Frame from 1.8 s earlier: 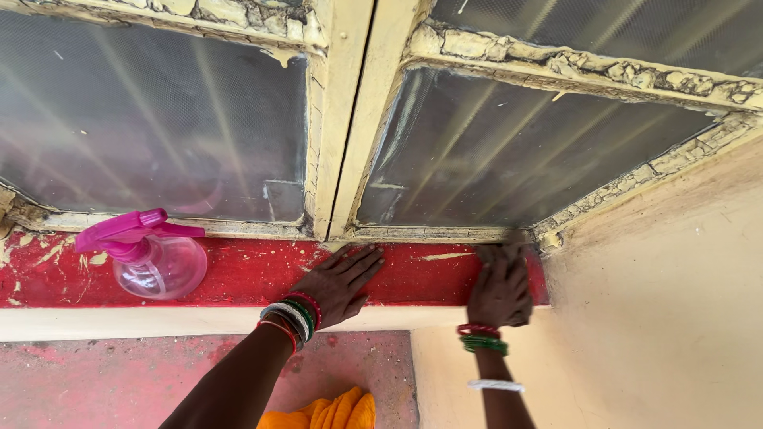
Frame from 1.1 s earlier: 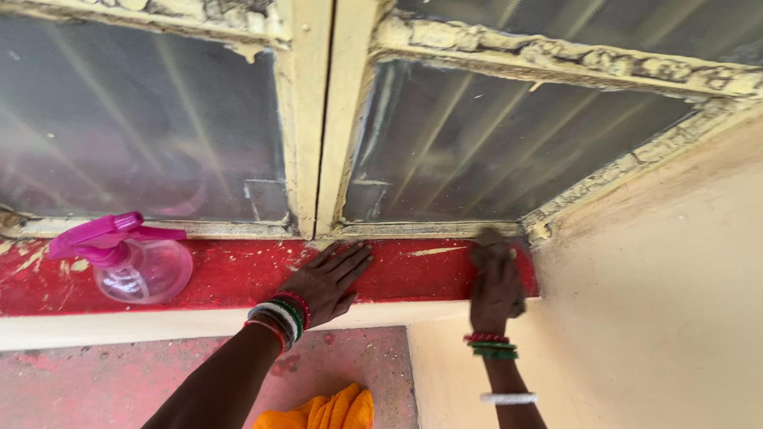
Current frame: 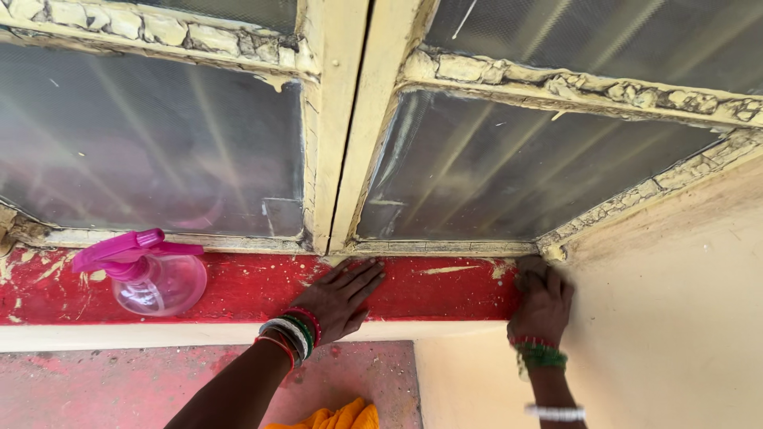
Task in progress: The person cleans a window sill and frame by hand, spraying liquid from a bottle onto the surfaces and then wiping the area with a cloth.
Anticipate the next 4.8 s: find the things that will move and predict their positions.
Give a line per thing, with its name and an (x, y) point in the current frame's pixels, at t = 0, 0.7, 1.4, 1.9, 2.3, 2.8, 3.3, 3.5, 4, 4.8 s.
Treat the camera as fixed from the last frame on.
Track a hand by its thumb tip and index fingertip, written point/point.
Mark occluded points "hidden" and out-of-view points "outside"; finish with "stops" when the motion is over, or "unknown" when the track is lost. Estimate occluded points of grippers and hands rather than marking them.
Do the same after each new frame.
dark brown cloth: (529, 269) (501, 270) (517, 268) (460, 269) (517, 267) (469, 271) (425, 271) (465, 272) (444, 275) (316, 273)
left hand: (369, 310)/(382, 272) (364, 309)/(378, 271) (365, 307)/(379, 270) (362, 307)/(378, 269) (362, 306)/(375, 270) (364, 309)/(378, 271) (364, 312)/(377, 272) (366, 306)/(377, 270) (364, 310)/(378, 275) (298, 305)/(306, 269)
right hand: (529, 300)/(520, 273) (503, 314)/(490, 276) (518, 303)/(508, 278) (457, 290)/(454, 283) (518, 308)/(505, 280) (483, 323)/(459, 286) (443, 306)/(424, 280) (476, 310)/(453, 291) (428, 310)/(427, 278) (335, 306)/(313, 270)

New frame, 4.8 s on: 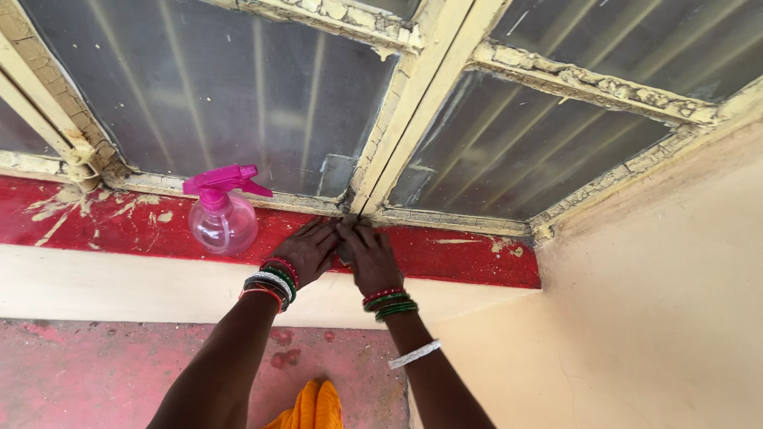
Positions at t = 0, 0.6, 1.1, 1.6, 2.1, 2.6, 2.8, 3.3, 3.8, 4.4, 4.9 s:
dark brown cloth: (351, 231) (417, 240) (474, 247) (371, 236) (450, 244) (479, 242) (478, 245) (418, 241) (368, 233) (471, 237) (420, 237)
right hand: (364, 261)/(350, 227) (412, 258)/(416, 228) (481, 289)/(465, 243) (388, 271)/(374, 244) (443, 245)/(436, 240) (479, 266)/(467, 240) (471, 247)/(468, 239) (429, 267)/(416, 248) (385, 265)/(365, 236) (487, 235)/(467, 229) (435, 258)/(423, 244)

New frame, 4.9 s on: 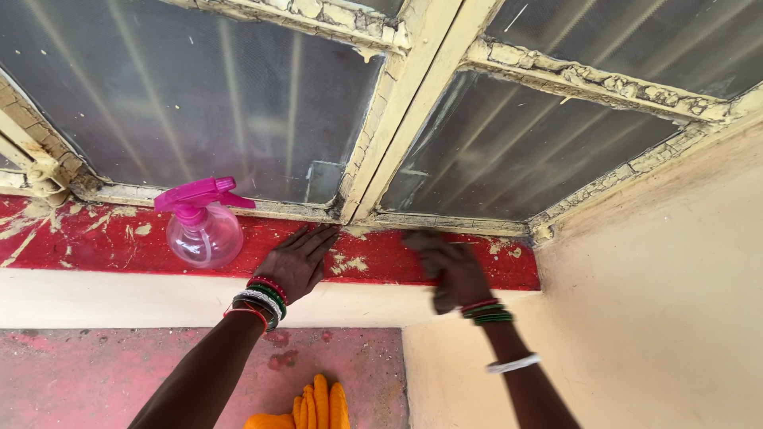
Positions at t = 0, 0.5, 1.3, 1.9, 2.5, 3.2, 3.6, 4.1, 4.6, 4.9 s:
dark brown cloth: (423, 247) (429, 250) (395, 251) (486, 253) (405, 255) (401, 251) (402, 254) (405, 250) (309, 239) (285, 234)
left hand: (325, 266)/(333, 233) (326, 269)/(336, 236) (324, 271)/(336, 235) (325, 270)/(336, 237) (326, 274)/(339, 239) (292, 283)/(303, 247) (258, 304)/(267, 262) (237, 311)/(263, 272) (204, 330)/(208, 316) (186, 284)/(157, 223)
right hand: (439, 270)/(426, 255) (428, 269)/(424, 248) (404, 267)/(397, 251) (491, 257)/(490, 247) (403, 286)/(394, 261) (398, 290)/(386, 273) (400, 295)/(386, 268) (402, 283)/(396, 266) (298, 273)/(296, 243) (285, 267)/(272, 238)

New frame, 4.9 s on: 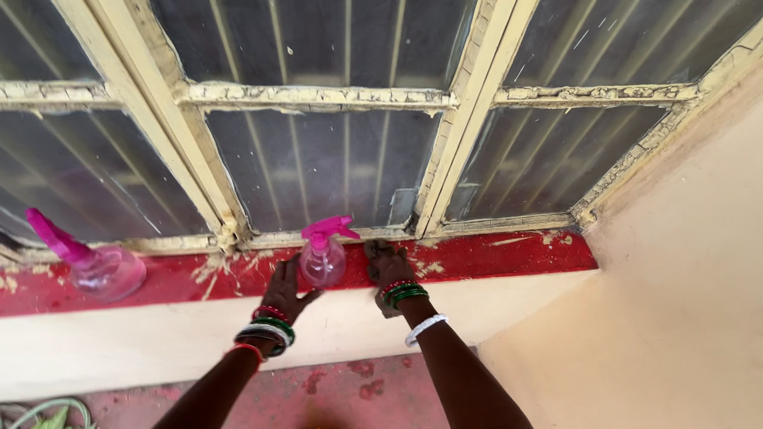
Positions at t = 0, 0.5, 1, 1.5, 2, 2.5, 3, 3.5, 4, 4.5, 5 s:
dark brown cloth: (377, 253) (375, 259) (330, 263) (378, 264) (417, 263) (386, 323) (311, 306) (336, 256) (198, 268) (205, 267) (175, 262)
pink spray bottle: (322, 254) (314, 259) (294, 261) (323, 260) (371, 252) (381, 255) stops
left hand: (323, 291)/(300, 251) (321, 266)/(310, 245) (299, 269)/(288, 242) (330, 266)/(322, 242) (377, 257)/(366, 235) (366, 276)/(357, 240) (264, 288)/(264, 259) (195, 299)/(204, 269) (199, 312)/(212, 271) (192, 314)/(205, 275) (107, 282)/(122, 260)
right hand: (381, 278)/(368, 258) (372, 275)/(370, 269) (320, 276)/(314, 256) (373, 277)/(365, 263) (428, 270)/(419, 268) (391, 290)/(405, 274) (322, 269)/(337, 266) (327, 271)/(328, 261) (200, 293)/(192, 282) (211, 286)/(197, 271) (171, 284)/(162, 272)

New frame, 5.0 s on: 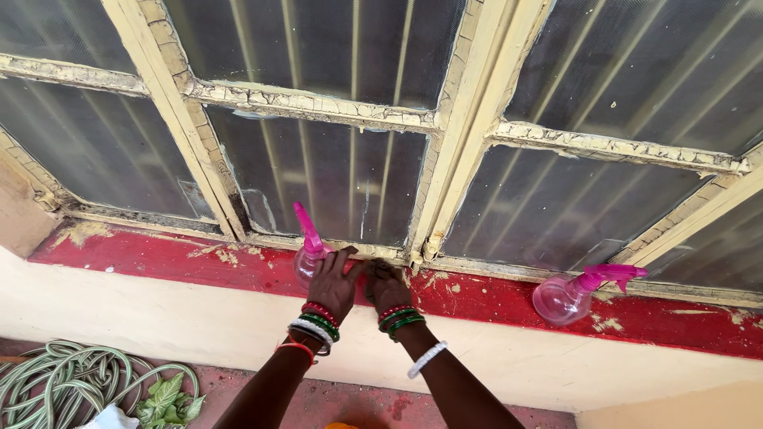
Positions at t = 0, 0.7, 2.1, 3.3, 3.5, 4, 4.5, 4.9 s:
dark brown cloth: (378, 271) (393, 274) (381, 266) (392, 272) (397, 279) (390, 268) (380, 263) (364, 260)
pink spray bottle: (314, 255) (324, 258) (446, 255) (509, 290) (510, 284) stops
left hand: (350, 281)/(362, 263) (335, 257)/(295, 224) (458, 260)/(446, 233) (504, 302)/(508, 264) (483, 293)/(490, 274) (349, 262)/(353, 258) (238, 244)/(229, 237) (222, 243)/(197, 229)
right hand: (373, 290)/(366, 278) (397, 291)/(386, 278) (388, 289)/(384, 268) (395, 292)/(392, 274) (397, 296)/(390, 275) (403, 297)/(385, 272) (397, 294)/(382, 272) (377, 287)/(363, 264)

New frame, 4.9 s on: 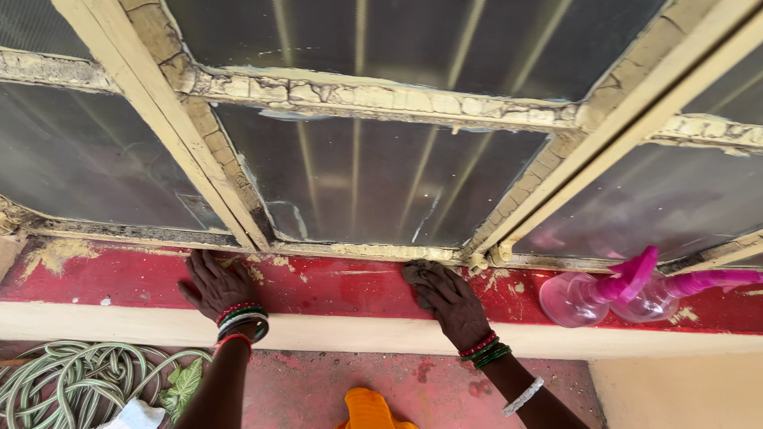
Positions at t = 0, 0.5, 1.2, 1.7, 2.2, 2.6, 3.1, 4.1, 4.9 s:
dark brown cloth: (418, 274) (298, 259) (337, 258) (263, 261) (319, 253) (277, 270) (274, 262) (368, 257) (352, 261)
left hand: (235, 261)/(200, 247) (211, 261)/(198, 249) (227, 264)/(202, 253) (216, 259)/(200, 244) (224, 257)/(201, 242) (229, 254)/(205, 242) (235, 255)/(206, 241) (239, 252)/(210, 243) (223, 257)/(207, 243)
right hand: (438, 306)/(420, 281) (318, 284)/(293, 260) (352, 283)/(335, 266) (282, 291)/(258, 274) (320, 278)/(308, 263) (292, 296)/(275, 275) (292, 287)/(267, 273) (378, 280)/(373, 277) (362, 285)/(351, 282)

